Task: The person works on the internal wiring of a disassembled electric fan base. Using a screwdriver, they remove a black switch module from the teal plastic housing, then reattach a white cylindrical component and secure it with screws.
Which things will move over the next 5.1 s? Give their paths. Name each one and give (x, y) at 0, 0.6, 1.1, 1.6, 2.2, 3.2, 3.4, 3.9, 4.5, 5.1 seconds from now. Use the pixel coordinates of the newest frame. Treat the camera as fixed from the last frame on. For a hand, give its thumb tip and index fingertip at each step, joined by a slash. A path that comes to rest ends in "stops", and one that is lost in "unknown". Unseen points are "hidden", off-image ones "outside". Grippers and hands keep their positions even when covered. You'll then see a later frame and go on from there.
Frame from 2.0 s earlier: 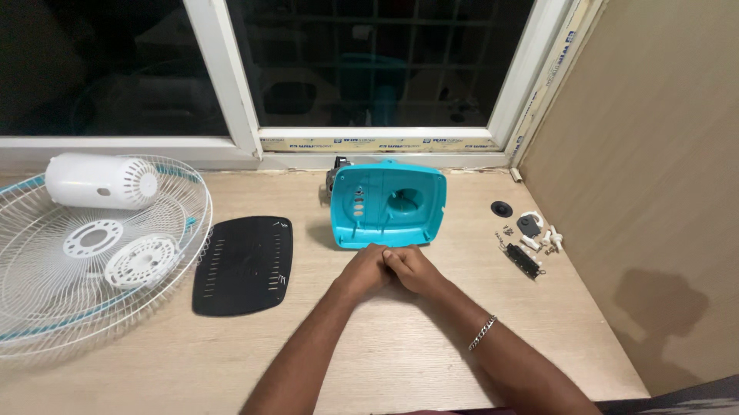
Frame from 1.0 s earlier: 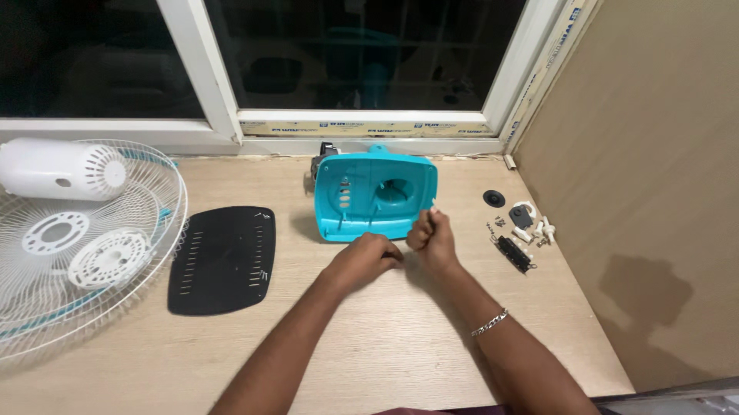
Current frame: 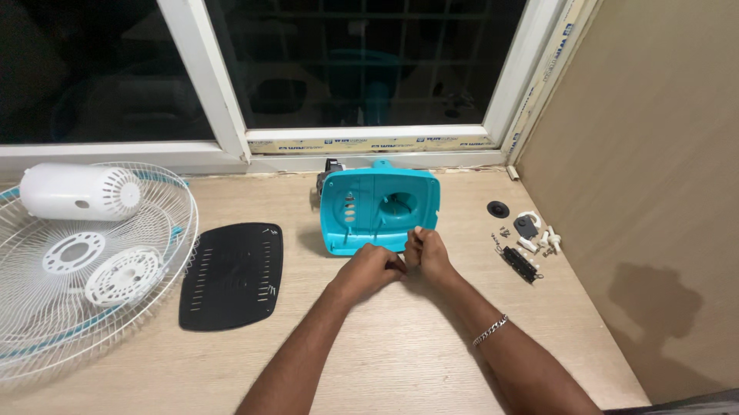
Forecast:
left hand: (400, 277)/(404, 272) (401, 278)/(403, 274) (411, 273)/(402, 264) (403, 283)/(398, 279) (394, 279)/(404, 282) (401, 284)/(401, 278) (395, 284)/(402, 273) (399, 286)/(403, 278) (400, 285)/(404, 279) (400, 286)/(392, 283)
right hand: (418, 230)/(423, 248) (423, 225)/(426, 244) (444, 218)/(441, 239) (449, 220)/(446, 241) (433, 230)/(434, 251) (423, 234)/(425, 253) (417, 238)/(421, 257) (422, 236)/(423, 255) (425, 235)/(426, 254) (389, 252)/(399, 273)

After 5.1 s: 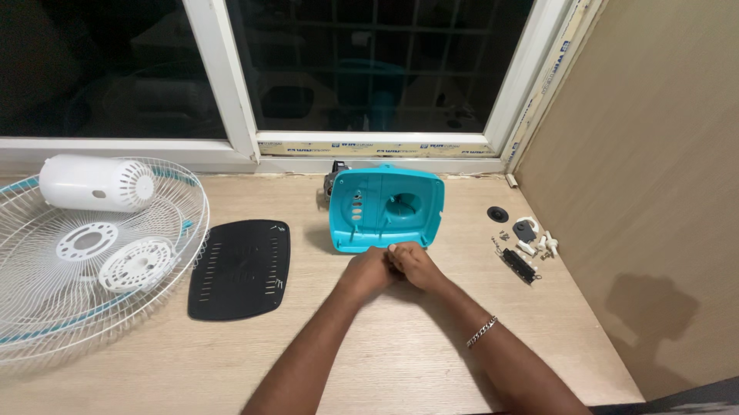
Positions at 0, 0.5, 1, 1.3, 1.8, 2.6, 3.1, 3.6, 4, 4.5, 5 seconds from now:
white cylindrical capacitor with wires: hidden hidden (371, 279) (388, 268) (392, 270) (381, 274) hidden hidden hidden hidden hidden
green screwdriver: hidden hidden hidden (454, 234) (456, 245) (462, 269) stops
left hand: (405, 275)/(397, 272) (401, 279)/(399, 277) (402, 252)/(403, 254) (388, 234)/(392, 228) (383, 230)/(384, 226) (367, 223)/(370, 226) (380, 228)/(379, 217) (389, 246)/(393, 240) (390, 239)/(385, 248) (392, 250)/(391, 241) (390, 241)/(387, 256)
right hand: (394, 244)/(403, 265) (393, 251)/(403, 270) (442, 223)/(438, 219) (456, 225)/(454, 220) (424, 225)/(427, 224) (384, 266)/(377, 260) (416, 233)/(413, 233) (399, 247)/(397, 244) stops

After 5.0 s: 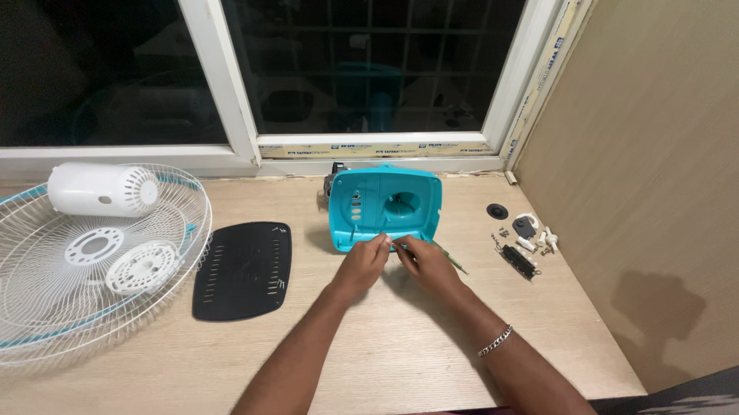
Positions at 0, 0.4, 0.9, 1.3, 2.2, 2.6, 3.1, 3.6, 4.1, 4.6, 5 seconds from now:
white cylindrical capacitor with wires: hidden hidden hidden hidden (423, 282) (416, 280) (419, 278) (421, 277) (420, 278) (418, 280) (415, 268)
left hand: (389, 239)/(386, 254) (404, 253)/(404, 242) (391, 239)/(394, 235) (392, 243)/(394, 238) (388, 248)/(389, 241) (386, 240)/(383, 242) (386, 234)/(391, 234) (389, 244)/(388, 238) (390, 244)/(388, 244) stops
right hand: (397, 248)/(397, 243) (408, 234)/(412, 230) (397, 252)/(402, 243) (399, 242)/(399, 238) (400, 245)/(396, 250) (396, 248)/(396, 244) (401, 243)/(403, 237) (401, 245)/(397, 247) (398, 248)/(399, 241) (402, 244)/(397, 251) (406, 248)/(403, 244)

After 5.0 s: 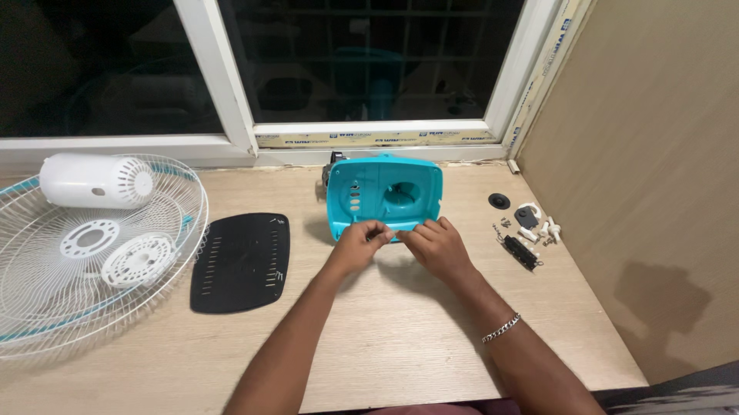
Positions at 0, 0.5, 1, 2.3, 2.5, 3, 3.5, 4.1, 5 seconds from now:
white cylindrical capacitor with wires: (415, 260) (412, 246) (409, 260) (389, 263) (385, 266) (389, 264) (390, 256) (392, 259) (380, 242)
left hand: (390, 235)/(390, 237) (386, 231)/(379, 206) (406, 253)/(408, 237) (394, 232)/(394, 224) (394, 238)/(394, 223) (389, 235)/(397, 230) (394, 240)/(396, 234) (392, 232)/(396, 225) (371, 218)/(354, 218)
right hand: (406, 240)/(402, 235) (427, 210)/(420, 210) (421, 216)/(416, 217) (404, 228)/(399, 228) (403, 231)/(401, 233) (405, 229)/(402, 228) (406, 231)/(402, 228) (405, 234)/(401, 227) (406, 241)/(405, 238)

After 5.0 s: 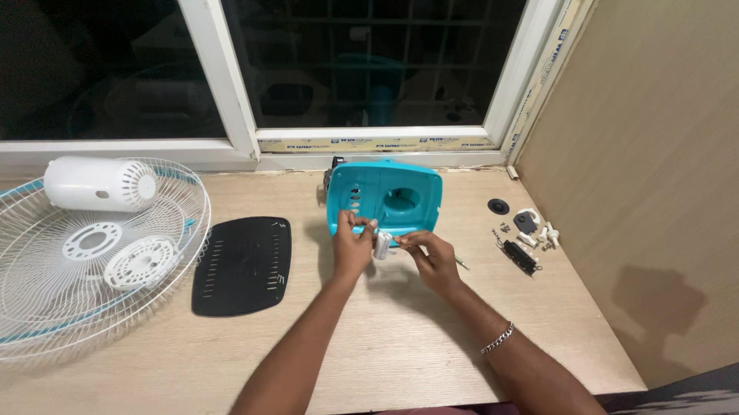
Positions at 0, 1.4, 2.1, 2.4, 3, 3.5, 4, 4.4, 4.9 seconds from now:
teal plastic fan base: (385, 205) (385, 205) (385, 205) (385, 205) (383, 205) (386, 224) (391, 222) (395, 224) (399, 222)
white cylindrical capacitor with wires: (382, 246) (409, 269) (403, 233) (410, 234) (437, 223) (415, 221) (401, 224) stops
left hand: (374, 221)/(356, 222) (404, 243)/(391, 229) (370, 215)/(372, 216) (376, 216)/(376, 219) (348, 207)/(318, 190) (335, 205)/(339, 207) (359, 217)/(344, 196) (350, 208)/(331, 183) (360, 216)/(345, 198)
right hand: (408, 245)/(407, 242) (408, 232)/(408, 228) (405, 233)/(400, 223) (412, 228)/(408, 224) (426, 223)/(424, 219) (411, 232)/(420, 211) (400, 234)/(407, 214) (399, 236)/(405, 221) (399, 236)/(405, 220)

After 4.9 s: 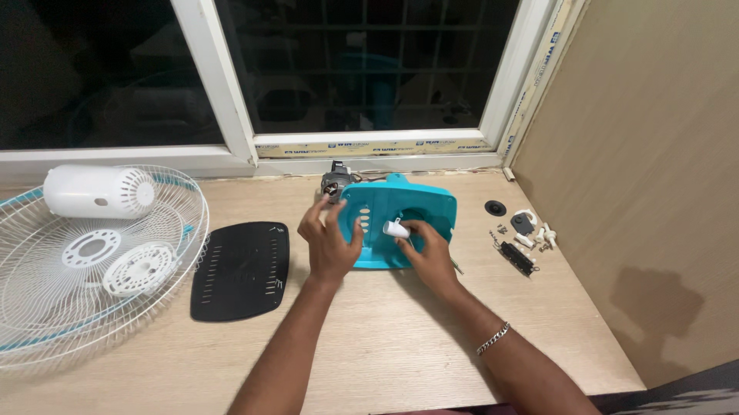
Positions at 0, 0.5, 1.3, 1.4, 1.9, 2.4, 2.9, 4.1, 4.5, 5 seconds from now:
white cylindrical capacitor with wires: (396, 229) (397, 232) (388, 228) (387, 226) (385, 227) (394, 234) (394, 234) (429, 217) (414, 232) (404, 228)
small metal screw: hidden hidden hidden hidden hidden hidden hidden (272, 285) (329, 245) hidden
left hand: (356, 221)/(342, 204) (391, 243)/(394, 216) (382, 236)/(381, 216) (381, 236)/(379, 215) (382, 236)/(377, 216) (386, 246)/(384, 223) (305, 251)/(303, 236) (273, 287)/(272, 281) (332, 252)/(331, 241) (407, 242)/(406, 231)
right hand: (397, 240)/(402, 224) (400, 241)/(406, 225) (434, 217)/(447, 213) (430, 220)/(443, 212) (427, 221)/(454, 204) (400, 245)/(398, 224) (398, 245)/(400, 227) (420, 227)/(424, 212) (404, 235)/(409, 218) (407, 240)/(416, 222)

